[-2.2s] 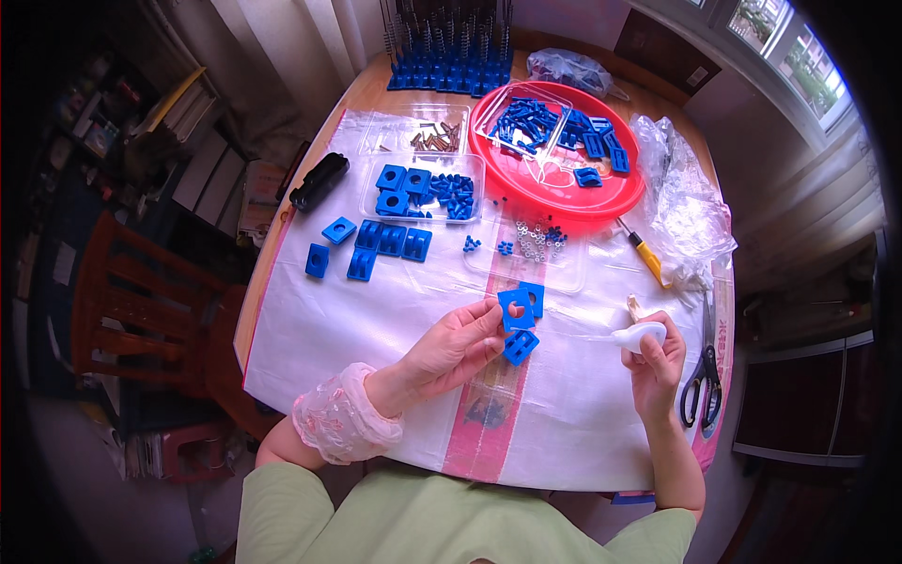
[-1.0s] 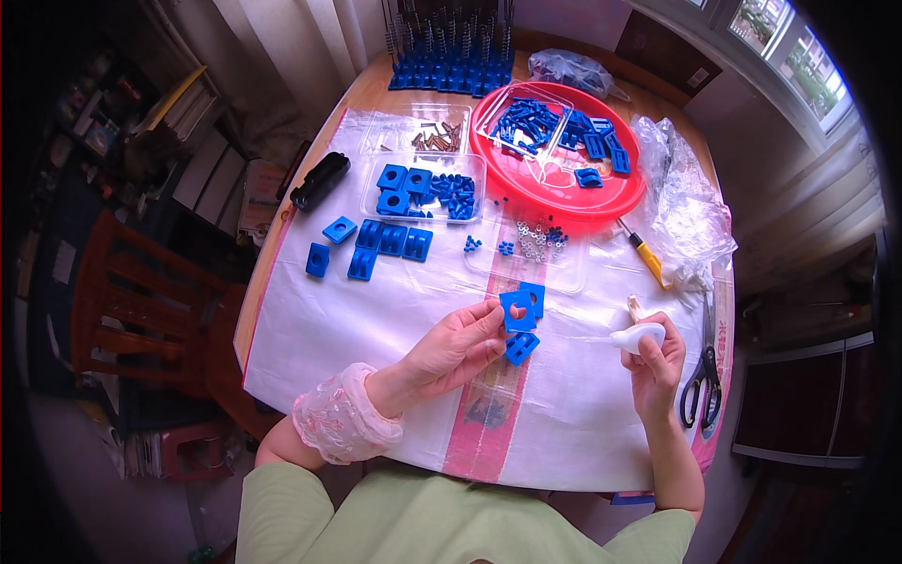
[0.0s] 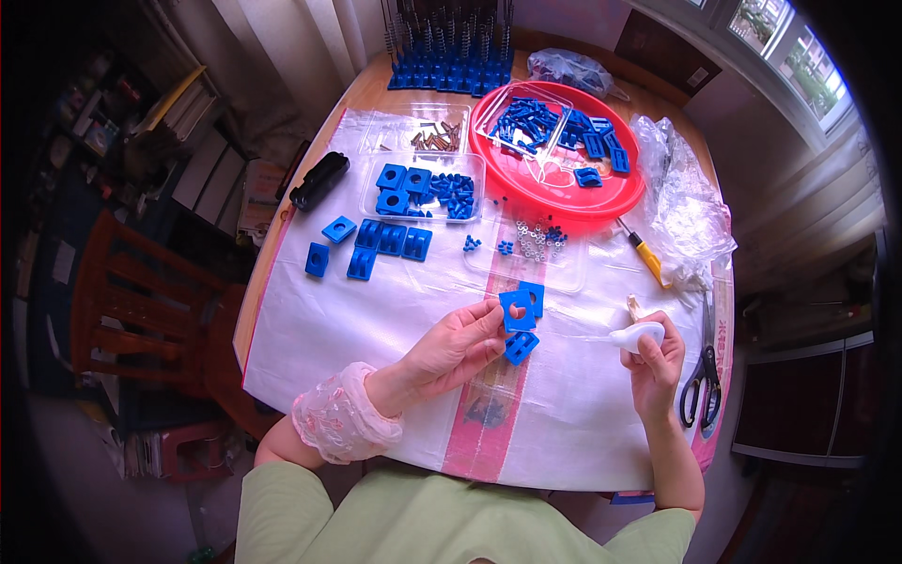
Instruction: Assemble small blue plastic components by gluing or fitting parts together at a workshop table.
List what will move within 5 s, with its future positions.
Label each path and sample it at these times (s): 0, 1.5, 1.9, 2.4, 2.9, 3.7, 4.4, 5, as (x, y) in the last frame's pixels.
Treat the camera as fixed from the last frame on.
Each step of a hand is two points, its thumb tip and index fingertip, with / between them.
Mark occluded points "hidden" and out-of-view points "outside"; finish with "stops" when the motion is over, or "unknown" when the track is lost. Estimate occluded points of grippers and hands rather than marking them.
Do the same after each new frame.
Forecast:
small white glue bottle: (638, 336) (641, 333) (655, 320) (636, 335) (633, 335) (635, 336) (636, 335) (689, 306)
right hand: (645, 336)/(641, 332) (651, 330)/(647, 327) (665, 317)/(657, 311) (642, 330)/(637, 331) (641, 331)/(637, 331) (642, 331)/(638, 331) (642, 331)/(639, 331) (676, 313)/(687, 297)

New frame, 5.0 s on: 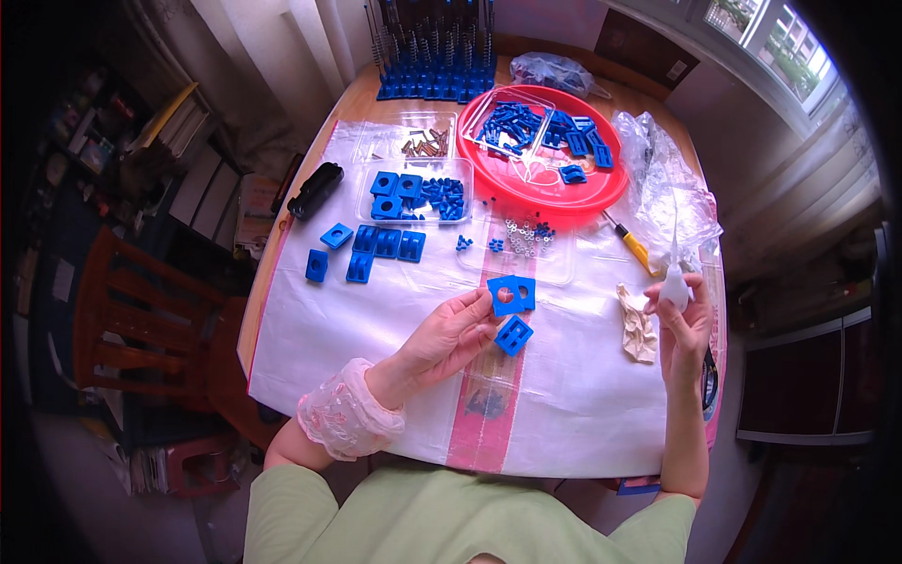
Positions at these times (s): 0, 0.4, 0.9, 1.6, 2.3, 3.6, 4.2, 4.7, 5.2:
blue plastic plate with round hole: (506, 295) (508, 300) (505, 298) (505, 300) (511, 305) (507, 319) (506, 325) (572, 307) (569, 308)
small white glue bottle: (675, 288) (662, 275) (617, 247) (605, 259) (597, 257) stops
left hand: (487, 291)/(510, 293) (488, 296)/(511, 300) (484, 296)/(505, 298) (486, 297)/(508, 299) (493, 299)/(521, 300) (499, 318)/(526, 312) (480, 315)/(524, 316) (501, 314)/(494, 310) (513, 338)/(503, 331)
right hand: (664, 296)/(674, 281) (651, 283)/(659, 270) (607, 259)/(616, 245) (599, 270)/(614, 246) (516, 342)/(512, 277) (535, 327)/(532, 302) (520, 342)/(519, 300) (575, 328)/(586, 293) (573, 327)/(583, 294)

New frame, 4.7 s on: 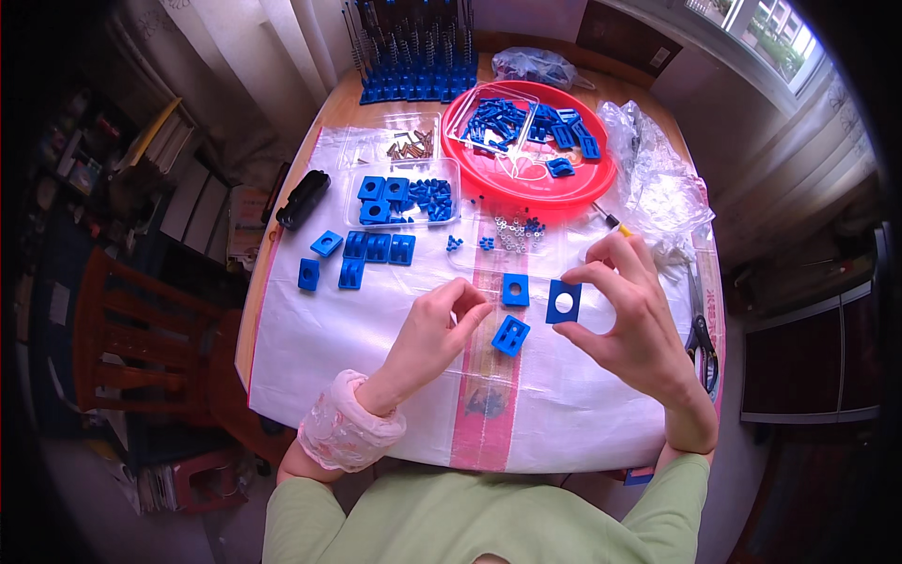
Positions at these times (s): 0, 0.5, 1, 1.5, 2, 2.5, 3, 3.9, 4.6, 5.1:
blue plastic plate with round hole: (564, 302) (561, 303) (549, 302) (541, 308) (518, 326) stops
blue plastic slotted base: (510, 336) (515, 330) (506, 312) (507, 311) (511, 325) stops
left hand: (493, 312)/(486, 308) (508, 335)/(496, 329) (492, 312)/(510, 312) (494, 317)/(517, 313) (499, 326)/(522, 320) (501, 329)/(527, 321) (501, 330)/(528, 321) stops
right hand: (568, 322)/(577, 287) (567, 322)/(574, 288) (556, 326)/(560, 285) (550, 330)/(552, 290) (532, 347)/(530, 306) (530, 350)/(524, 308) stops

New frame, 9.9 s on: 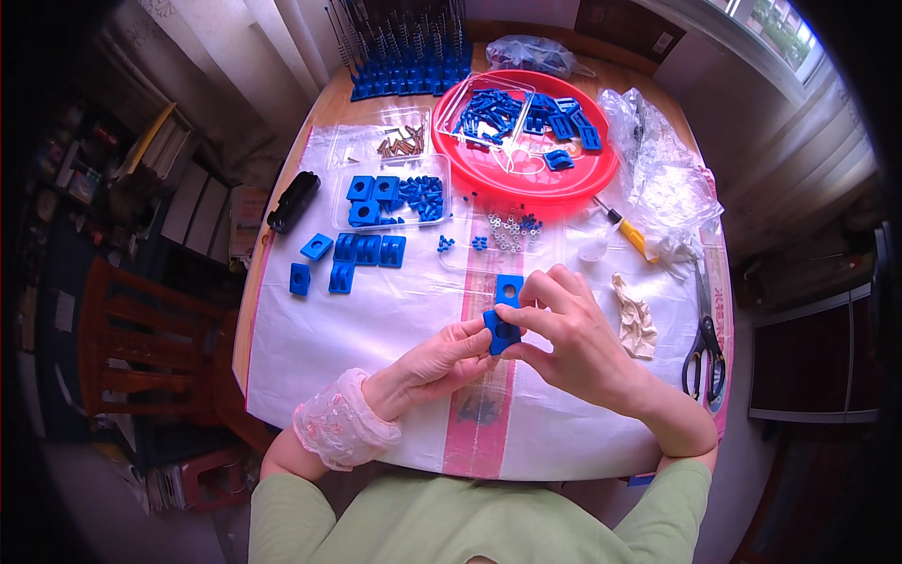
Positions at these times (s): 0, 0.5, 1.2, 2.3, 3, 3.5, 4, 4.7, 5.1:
blue plastic plate with round hole: (503, 330) (502, 331) (506, 326) (506, 333) (508, 336) (506, 330) (506, 331) (516, 351) (522, 355)
blue plastic slotted base: (499, 331) (498, 332) (504, 327) (505, 334) (506, 338) (505, 331) (506, 333) (516, 350) (522, 353)
left hand: (489, 329)/(511, 321) (489, 330)/(509, 321) (493, 325)/(517, 318) (495, 330)/(519, 322) (498, 333)/(521, 326) (498, 327)/(520, 315) (498, 327)/(520, 314) (507, 352)/(526, 328) (511, 355)/(530, 332)
right hand: (517, 353)/(508, 319) (518, 352)/(507, 321) (521, 347)/(512, 314) (522, 352)/(512, 320) (523, 354)/(517, 325) (602, 270)/(616, 274) (629, 257)/(650, 272) (529, 356)/(529, 346) (534, 357)/(534, 351)

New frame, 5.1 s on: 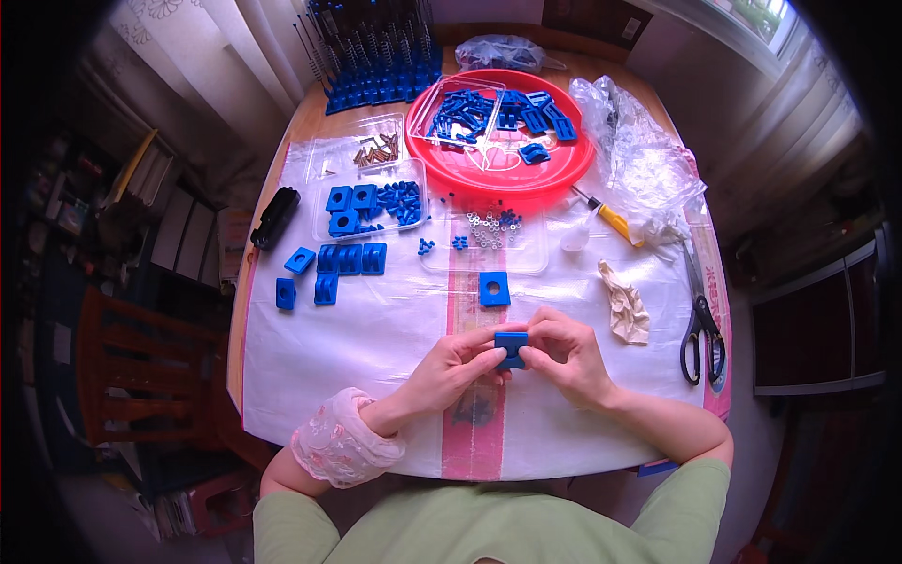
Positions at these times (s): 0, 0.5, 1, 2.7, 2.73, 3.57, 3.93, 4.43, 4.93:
left hand: (500, 352)/(519, 328) (504, 353)/(524, 332) (508, 357)/(529, 332) (509, 368)/(528, 333) (509, 368)/(528, 333) (509, 371)/(526, 340) (509, 370)/(526, 338) (510, 374)/(528, 341) (512, 377)/(530, 341)

